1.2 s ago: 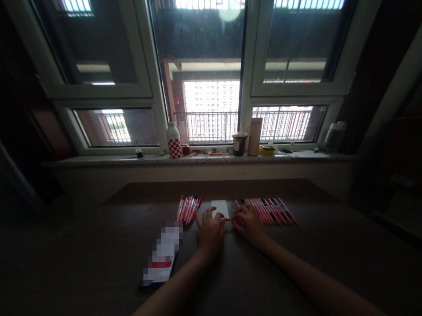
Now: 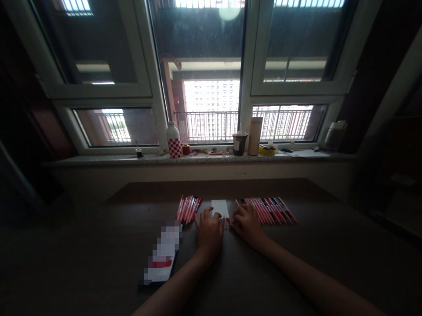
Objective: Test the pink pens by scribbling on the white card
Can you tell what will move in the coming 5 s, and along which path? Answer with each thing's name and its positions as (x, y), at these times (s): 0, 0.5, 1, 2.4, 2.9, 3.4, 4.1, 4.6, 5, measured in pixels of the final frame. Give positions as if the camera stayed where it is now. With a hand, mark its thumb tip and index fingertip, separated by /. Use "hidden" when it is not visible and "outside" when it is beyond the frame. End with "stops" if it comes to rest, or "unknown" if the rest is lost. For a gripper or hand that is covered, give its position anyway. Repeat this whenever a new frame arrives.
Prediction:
left hand: (220, 220)/(221, 217) (220, 220)/(221, 218) (219, 222)/(220, 218) (176, 241)/(177, 230) (166, 255)/(167, 247) (162, 263)/(164, 256) (165, 261)/(166, 259) (182, 239)/(183, 238) (200, 231)/(199, 228)
right hand: (231, 225)/(235, 225) (231, 223)/(233, 223) (230, 221)/(230, 221) (216, 235)/(214, 235) (216, 236)/(214, 237) (217, 236)/(214, 237) (217, 237)/(214, 237) (218, 234)/(215, 235) (223, 229)/(220, 229)

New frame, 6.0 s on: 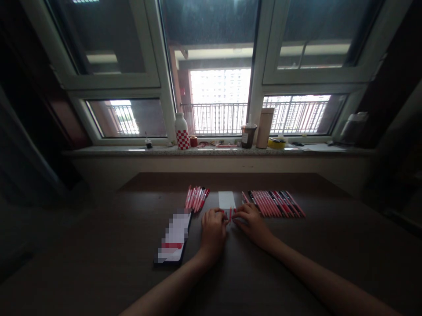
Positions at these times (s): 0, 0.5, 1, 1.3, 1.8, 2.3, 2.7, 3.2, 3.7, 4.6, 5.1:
left hand: (225, 222)/(226, 220) (226, 221)/(227, 220) (222, 215)/(222, 214) (217, 210)/(215, 208) (218, 210)/(220, 206) (217, 211)/(216, 206) (218, 209)/(218, 206) (218, 213)/(216, 207) (214, 218)/(213, 213) (217, 220)/(216, 218) (218, 220)/(216, 217)
right hand: (235, 220)/(232, 219) (232, 222)/(231, 220) (235, 219)/(232, 215) (238, 216)/(234, 216) (239, 216)/(234, 216) (239, 216)/(235, 216) (239, 216)/(234, 216) (239, 217)/(234, 216) (247, 212)/(241, 209) (239, 215)/(236, 210) (241, 215)/(237, 210)

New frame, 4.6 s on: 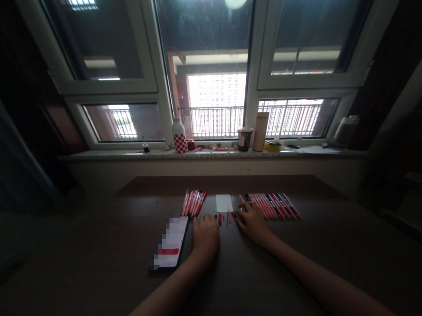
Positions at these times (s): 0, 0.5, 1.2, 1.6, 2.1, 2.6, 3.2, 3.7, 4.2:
left hand: (215, 224)/(214, 222) (216, 224)/(214, 221) (217, 221)/(218, 220) (227, 221)/(230, 216) (228, 219)/(230, 217) (224, 217)/(225, 217) stops

